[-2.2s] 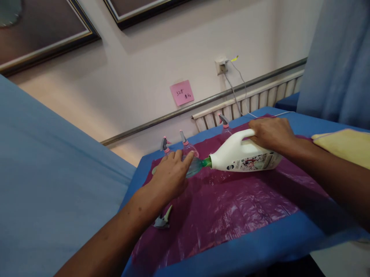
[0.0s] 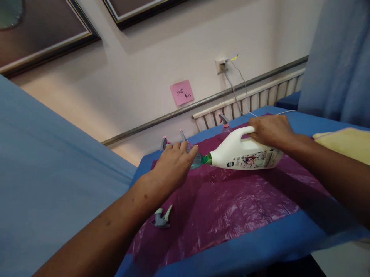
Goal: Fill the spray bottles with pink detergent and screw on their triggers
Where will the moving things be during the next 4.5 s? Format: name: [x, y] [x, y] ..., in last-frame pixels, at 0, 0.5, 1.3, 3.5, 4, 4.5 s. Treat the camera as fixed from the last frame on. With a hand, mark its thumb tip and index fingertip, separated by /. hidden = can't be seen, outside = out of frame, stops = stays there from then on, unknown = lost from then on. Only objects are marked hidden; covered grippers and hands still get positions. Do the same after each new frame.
white detergent jug: [246, 152] [246, 152] [247, 151] [283, 140] stops
green spray bottle: [195, 162] [197, 160] [206, 156] hidden [218, 170] [209, 171]
grey and green spray trigger: [161, 220] [161, 220] [161, 220] [161, 220] [166, 229] [170, 145]
left hand: [181, 165]/[196, 148] [181, 162]/[196, 147] [196, 153]/[207, 149] unknown

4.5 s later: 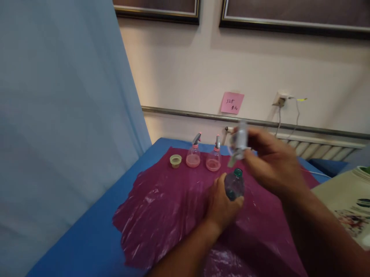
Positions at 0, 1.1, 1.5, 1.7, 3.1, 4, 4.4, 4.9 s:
green spray bottle: [234, 186] [236, 189] [237, 190] [239, 190] [249, 204] [240, 191] [238, 191] [236, 188]
grey and green spray trigger: [240, 142] [255, 162] [255, 162] [254, 164] [266, 159] [251, 162] [248, 160] [241, 155]
left hand: [242, 195]/[228, 175] [243, 200]/[230, 173] [245, 203]/[233, 174] [246, 203]/[233, 174] [243, 195]/[252, 191] [250, 197]/[236, 175] [246, 199]/[235, 173] [243, 196]/[232, 173]
right hand: [237, 148]/[232, 136] [249, 169]/[241, 163] [250, 170]/[244, 166] [249, 174]/[242, 170] [262, 165]/[249, 165] [246, 168]/[243, 168] [245, 168]/[238, 169] [240, 165]/[234, 167]

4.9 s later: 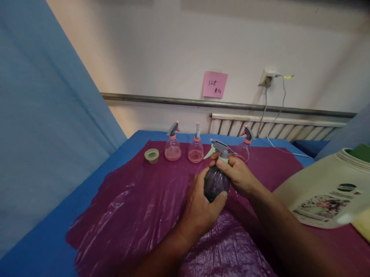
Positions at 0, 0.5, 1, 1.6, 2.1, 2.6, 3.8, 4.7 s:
green spray bottle: [216, 183] [216, 182] [216, 181] [224, 163] [223, 155] stops
grey and green spray trigger: [219, 148] [222, 147] [223, 148] [238, 139] [229, 135] stops
pink spray bottle: [195, 152] [195, 152] [195, 152] [195, 152] [195, 152] [195, 152] [224, 192] [224, 195]
grey and pink spray trigger: [197, 132] [197, 132] [197, 132] [197, 132] [197, 132] [197, 132] [233, 170] [234, 175]
left hand: [222, 193]/[210, 168] [220, 193]/[208, 167] [220, 193]/[208, 168] [219, 193]/[205, 167] [219, 198]/[213, 174] [220, 198]/[214, 177] [232, 206]/[219, 178] [236, 209]/[225, 180]
right hand: [216, 160]/[211, 163] [222, 161]/[217, 160] [226, 164]/[216, 156] [230, 148]/[230, 147] [224, 142]/[227, 143] [206, 146]/[211, 135] [229, 183]/[226, 172] [231, 184]/[230, 175]

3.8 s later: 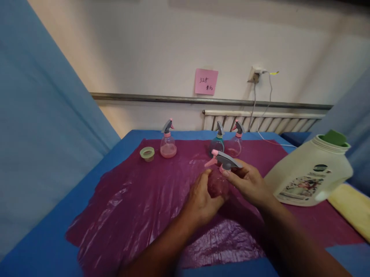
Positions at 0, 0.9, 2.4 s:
grey and pink spray trigger: [224, 161] [226, 166] [234, 167]
left hand: [225, 195]/[213, 171] [229, 197]/[219, 173] [231, 201]/[219, 172]

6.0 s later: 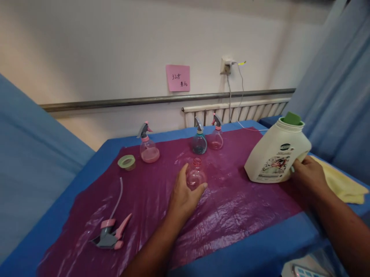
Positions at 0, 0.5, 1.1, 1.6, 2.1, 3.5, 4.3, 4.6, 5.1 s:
white detergent jug: [277, 152] [273, 151] [246, 155] [251, 155] [250, 154] [238, 156] [239, 158] stops
pink spray bottle: [196, 176] [196, 175] [188, 170] [188, 165] [180, 165] stops
left hand: [203, 183]/[187, 164] [202, 181]/[185, 163] [197, 175]/[178, 158] [198, 174]/[176, 155] [189, 174]/[169, 155] [180, 176]/[178, 151] [174, 176]/[179, 150] [172, 178]/[180, 152] [168, 177]/[180, 152]
right hand: [286, 158]/[285, 158] [288, 150]/[285, 150] [260, 140]/[263, 142] [258, 140]/[265, 142] [256, 139]/[263, 142] [247, 140]/[249, 138] [246, 142]/[248, 141] [244, 143]/[245, 141] [243, 143]/[245, 141]

